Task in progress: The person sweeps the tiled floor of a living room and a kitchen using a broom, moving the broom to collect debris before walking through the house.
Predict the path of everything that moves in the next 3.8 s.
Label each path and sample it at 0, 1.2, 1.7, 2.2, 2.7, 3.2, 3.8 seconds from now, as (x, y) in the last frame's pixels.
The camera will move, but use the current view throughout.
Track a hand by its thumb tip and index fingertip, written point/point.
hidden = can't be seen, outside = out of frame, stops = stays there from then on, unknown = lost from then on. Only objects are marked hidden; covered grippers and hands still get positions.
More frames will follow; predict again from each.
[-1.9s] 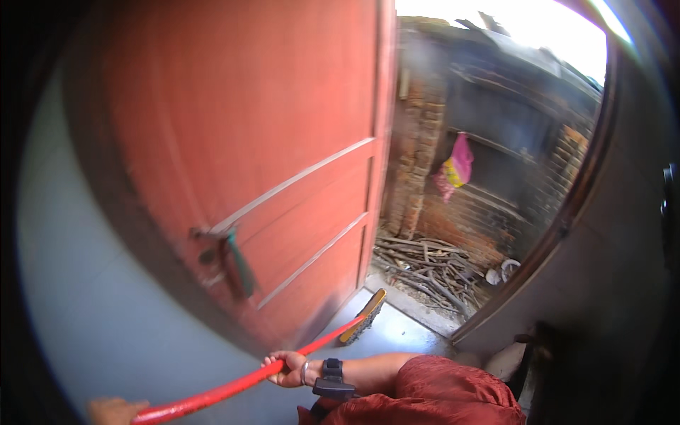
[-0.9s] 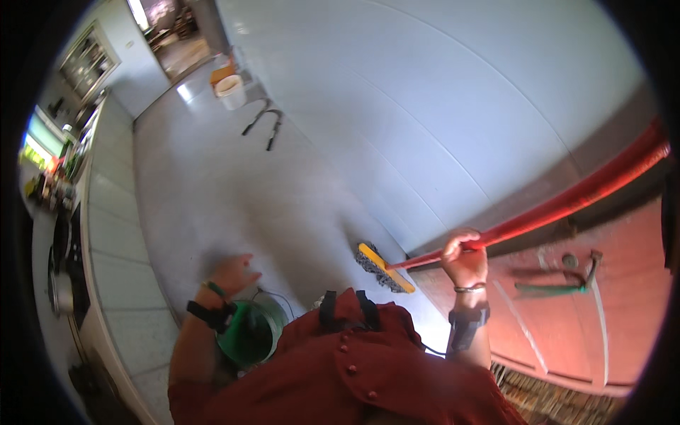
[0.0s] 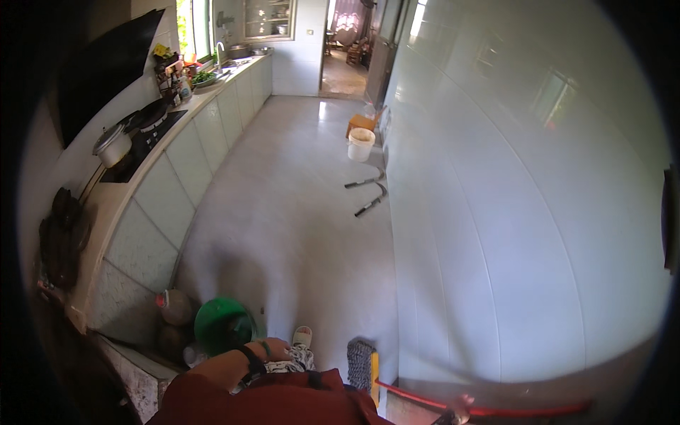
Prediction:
left hand: (289, 360)/(284, 351) (263, 212)/(257, 211) (249, 265)/(248, 271) (256, 162)/(253, 168) (263, 158)/(262, 162) (262, 135)/(261, 137) (287, 103)/(286, 105)
right hand: (453, 402)/(461, 396) (347, 227)/(347, 232) (350, 184)/(351, 188) (358, 185)/(358, 188) (338, 148)/(337, 152) (350, 127)/(349, 130) (340, 112)/(339, 113)

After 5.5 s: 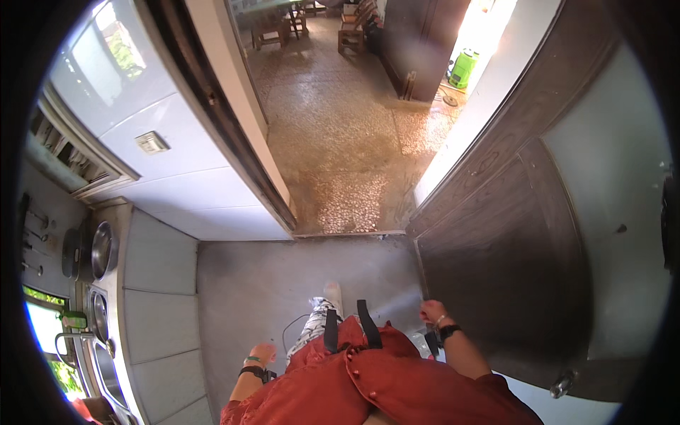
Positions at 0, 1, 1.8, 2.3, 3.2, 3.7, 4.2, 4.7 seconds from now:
left hand: (273, 351)/(275, 355) (295, 201)/(294, 200) (339, 97)/(335, 100) (374, 78)/(371, 81) (449, 68)/(446, 70) (476, 70)/(473, 71) (481, 69)/(479, 68) (505, 70)/(503, 71)
right hand: (420, 305)/(421, 308) (414, 220)/(415, 225) (426, 129)/(426, 135) (442, 121)/(439, 125) (498, 130)/(494, 132) (514, 127)/(512, 128) (536, 104)/(535, 106) (544, 124)/(543, 123)

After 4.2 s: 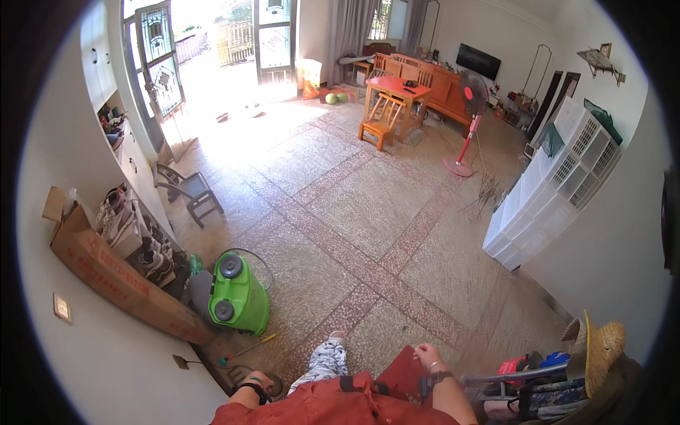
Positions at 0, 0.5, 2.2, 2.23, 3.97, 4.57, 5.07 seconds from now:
left hand: (269, 384)/(265, 390) (304, 280)/(303, 283) (358, 158)/(356, 162) (360, 156)/(357, 160) (380, 119)/(380, 121) (391, 118)/(391, 120) (406, 126)/(406, 130)
right hand: (417, 347)/(415, 348) (446, 356)/(443, 358) (456, 173)/(455, 174) (456, 169)/(455, 170) (441, 122)/(440, 125) (414, 100)/(414, 100) (396, 96)/(398, 95)

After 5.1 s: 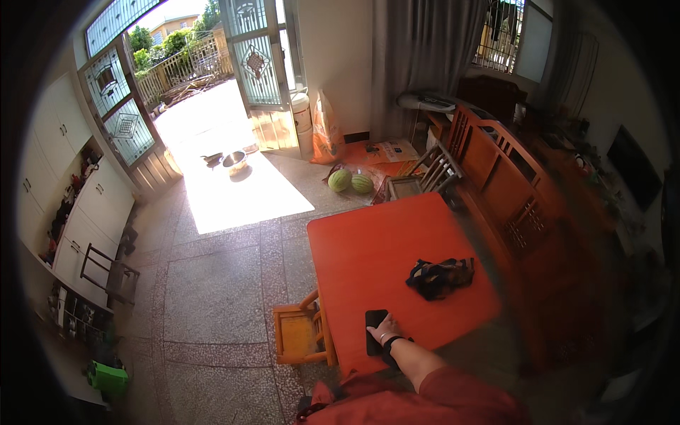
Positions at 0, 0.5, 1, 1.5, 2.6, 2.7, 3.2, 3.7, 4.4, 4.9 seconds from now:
left hand: (283, 422)/(284, 423) outside outside outside outside outside outside outside outside outside
right hand: (370, 327)/(392, 315) (372, 331)/(395, 310) (374, 332)/(396, 311) (384, 330)/(404, 312) (378, 333)/(402, 320) (379, 332)/(403, 317) (381, 329)/(404, 311) (381, 361)/(384, 358) (358, 355)/(360, 356) (354, 365)/(357, 366)

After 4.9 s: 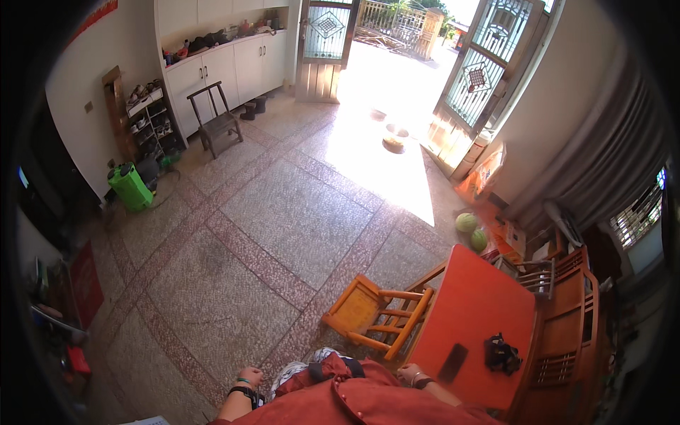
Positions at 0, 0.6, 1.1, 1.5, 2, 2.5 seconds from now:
left hand: (260, 372)/(261, 374) (270, 369)/(270, 369) (240, 367)/(242, 369) (205, 319)/(206, 321) (209, 254)/(211, 258) (216, 222)/(218, 227)
right hand: (398, 370)/(396, 372) (399, 350)/(397, 352) (372, 319)/(371, 321) (336, 283)/(336, 287) (344, 242)/(345, 245) (304, 160)/(305, 164)

